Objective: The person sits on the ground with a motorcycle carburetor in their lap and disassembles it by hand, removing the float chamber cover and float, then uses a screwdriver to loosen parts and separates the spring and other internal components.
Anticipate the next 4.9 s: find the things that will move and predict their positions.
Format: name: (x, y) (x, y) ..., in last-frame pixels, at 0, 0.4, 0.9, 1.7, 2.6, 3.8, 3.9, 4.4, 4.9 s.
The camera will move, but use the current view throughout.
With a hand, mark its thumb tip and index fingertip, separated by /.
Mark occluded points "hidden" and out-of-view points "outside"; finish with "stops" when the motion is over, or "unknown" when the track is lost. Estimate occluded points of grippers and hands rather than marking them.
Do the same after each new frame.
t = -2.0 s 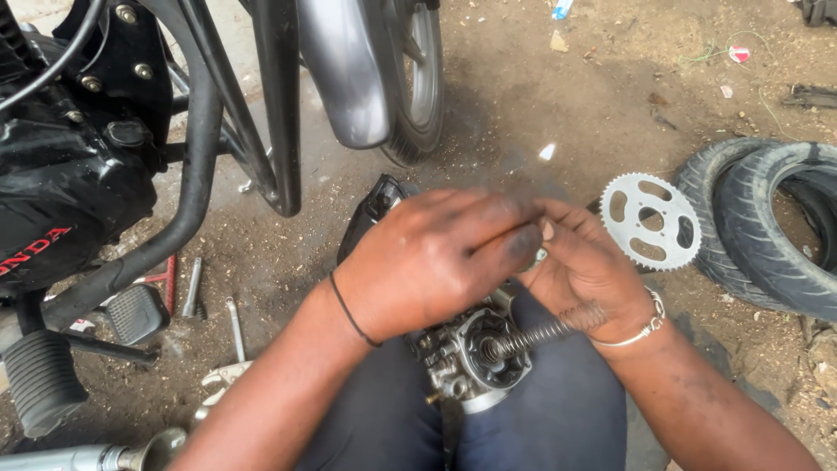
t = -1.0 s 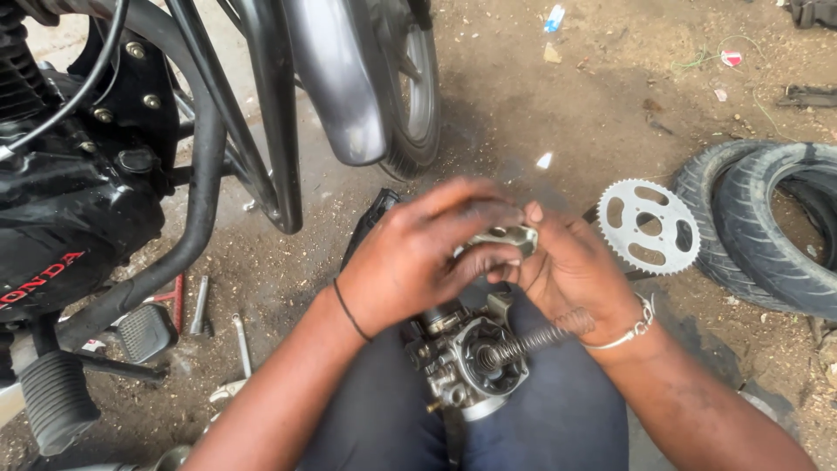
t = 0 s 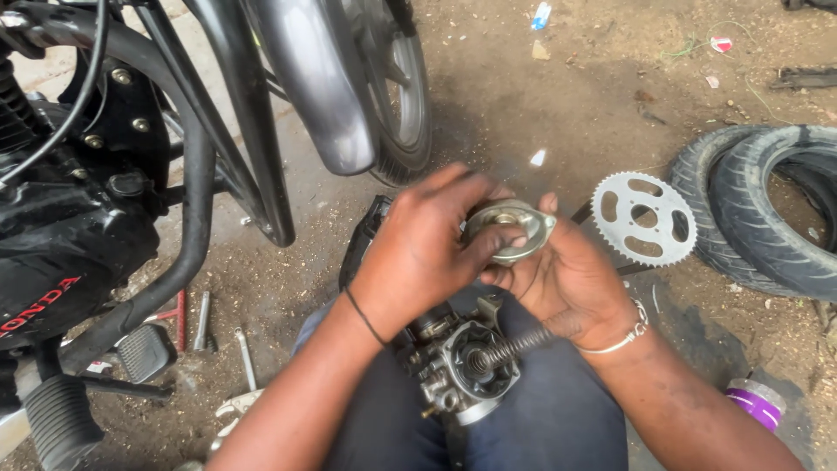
carburetor body: (458, 357) (458, 357) (458, 357) (458, 357) (467, 347) (471, 309) (456, 297) (444, 296) (437, 284)
round metal carburetor cover: (510, 230) (514, 228) (516, 229) (521, 234) (634, 298) (607, 266) (594, 253) (565, 263) (533, 297)
long coil spring: (523, 343) (523, 343) (523, 343) (523, 343) (523, 343) (523, 343) (557, 342) (536, 308) (530, 307)
left hand: (508, 237)/(504, 187) (479, 267)/(507, 192) (487, 292)/(508, 226) (483, 235)/(466, 219) (450, 371)/(429, 322) (587, 360)/(518, 297) (585, 348)/(525, 290) (568, 331)/(504, 284) (555, 328)/(508, 308)
right hand: (550, 197)/(498, 220) (557, 194)/(497, 217) (559, 197)/(510, 212) (570, 209)/(517, 216) (680, 320)/(640, 274) (677, 254)/(581, 244) (668, 238)/(576, 240) (624, 251)/(554, 248) (592, 299)/(536, 276)

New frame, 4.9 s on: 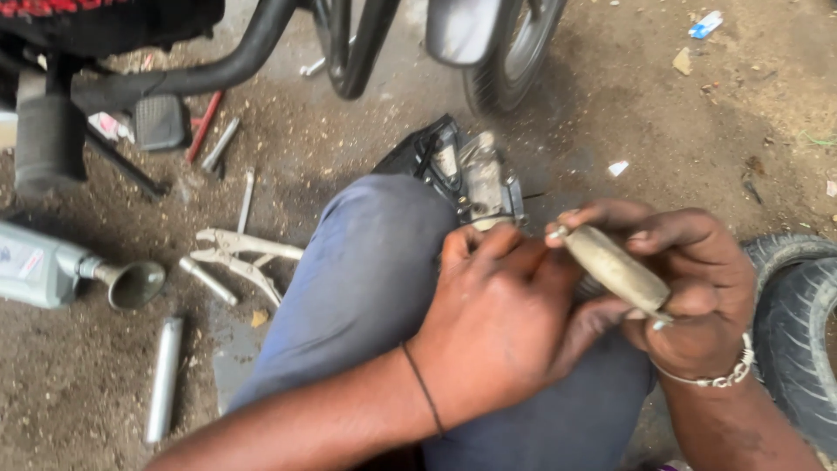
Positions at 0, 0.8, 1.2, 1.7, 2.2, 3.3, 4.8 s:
carburetor body: (492, 220) (441, 231) (470, 267) (453, 280) (445, 233) (455, 235) (530, 266)
round metal carburetor cover: (615, 270) (609, 241) (596, 268) (530, 304) (531, 342) (507, 323) (518, 325)
long coil spring: (591, 284) (560, 257) (530, 304) hidden hidden hidden hidden
left hand: (616, 315)/(566, 275) (614, 298)/(546, 278) (575, 380)/(518, 276) (524, 409)/(445, 236) (476, 326)/(474, 265) (509, 377)/(484, 270) (538, 371)/(518, 270)
right hand: (695, 298)/(629, 251) (648, 261)/(620, 241) (649, 306)/(617, 257) (559, 367)/(553, 305) (580, 368)/(576, 356) (536, 374)/(530, 298) (648, 374)/(648, 350)

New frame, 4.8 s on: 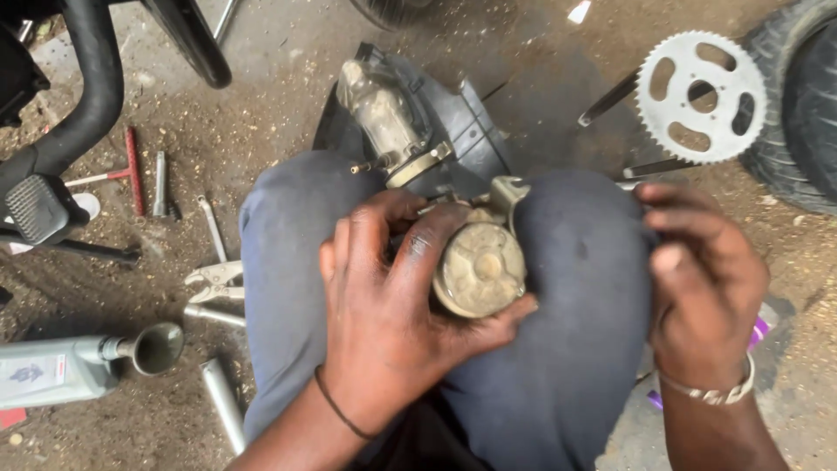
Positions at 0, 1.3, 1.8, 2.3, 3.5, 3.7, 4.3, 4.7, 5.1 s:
carburetor body: (445, 216) hidden (349, 144) (479, 185) (468, 183) (468, 180) (473, 184) (465, 179) (467, 175)
round metal carburetor cover: (480, 268) hidden (360, 221) (496, 236) (491, 228) (492, 225) (492, 224) (485, 219) (498, 219)
small screw: hidden hidden hidden (593, 281) hidden hidden (535, 252) (527, 247) (543, 247)
right hand: (648, 260)/(645, 230) (381, 306)/(385, 303) (599, 234)/(589, 225) (607, 294)/(609, 275) (556, 285)/(564, 263) (553, 278)/(559, 257) (549, 284)/(552, 236) (542, 286)/(546, 237) (556, 271)/(562, 241)

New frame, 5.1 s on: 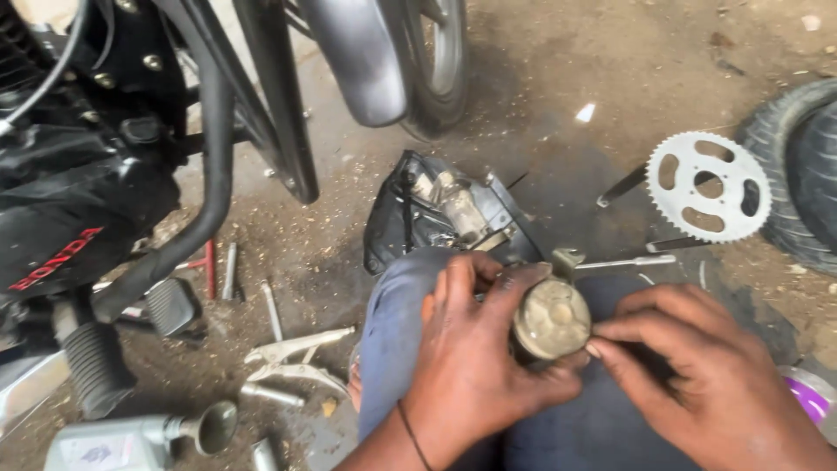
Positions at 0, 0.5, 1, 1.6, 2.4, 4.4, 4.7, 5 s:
carburetor body: (521, 281) (524, 288) (524, 283) (524, 282) (533, 281) (528, 254) (529, 262) (526, 265)
small screw: (590, 335) (590, 345) (589, 342) (591, 344) (599, 340) (590, 323) (593, 330) (609, 327)
left hand: (569, 378)/(538, 270) (570, 374)/(541, 273) (567, 374)/(542, 273) (572, 370)/(542, 273) (575, 366)/(546, 269) (569, 351)/(537, 255) (577, 359)/(539, 261) (578, 354)/(536, 257)

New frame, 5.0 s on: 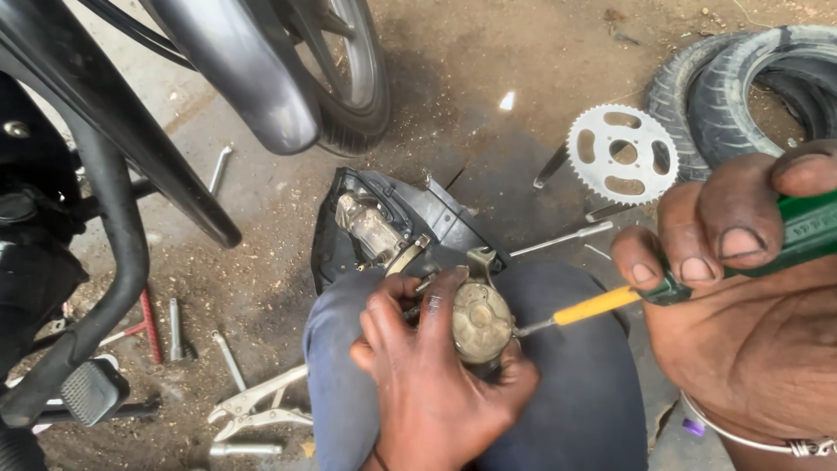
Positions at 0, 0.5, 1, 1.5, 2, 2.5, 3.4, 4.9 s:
green and yellow screwdriver: (687, 277) (671, 263) (653, 255) (630, 297) (627, 287) (641, 304) (635, 291) (654, 308)
small screw: (517, 332) (515, 333) (517, 341) (518, 360) (519, 346) (520, 373) (517, 356) (525, 370)
right hand: outside/(788, 238) (811, 245)/(725, 196) (680, 276)/(712, 214) (682, 364)/(649, 264) (657, 306)/(646, 207) (665, 363)/(666, 251) (661, 313)/(655, 195) (700, 374)/(677, 250)

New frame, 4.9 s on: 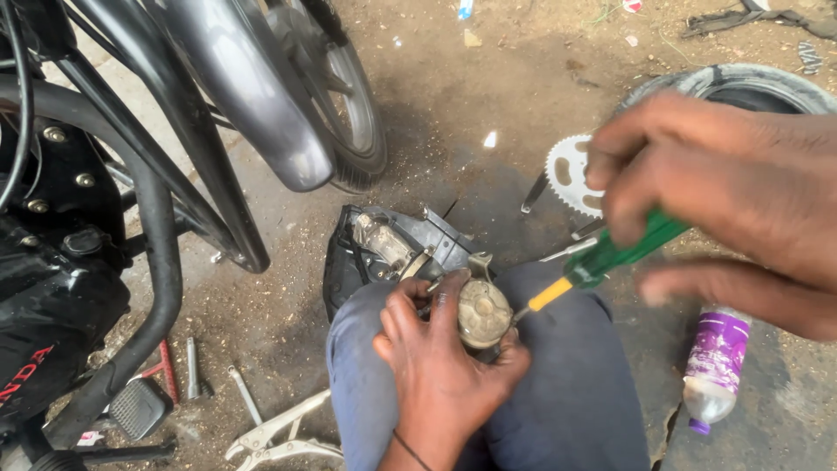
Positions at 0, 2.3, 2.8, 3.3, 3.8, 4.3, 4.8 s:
carburetor body: (450, 281) (454, 301) (457, 298) (458, 306) (455, 300) (456, 300) (462, 305)
round metal carburetor cover: (481, 313) (492, 315) stops
green and yellow screwdriver: (604, 258) hidden (598, 209) (586, 233) (624, 192) (583, 234) (513, 259)
left hand: (509, 341)/(460, 273) (524, 362)/(459, 285) (522, 362)/(462, 284) (524, 358)/(454, 306) (522, 357)/(452, 305) (525, 359)/(457, 311) (529, 359)/(459, 310)

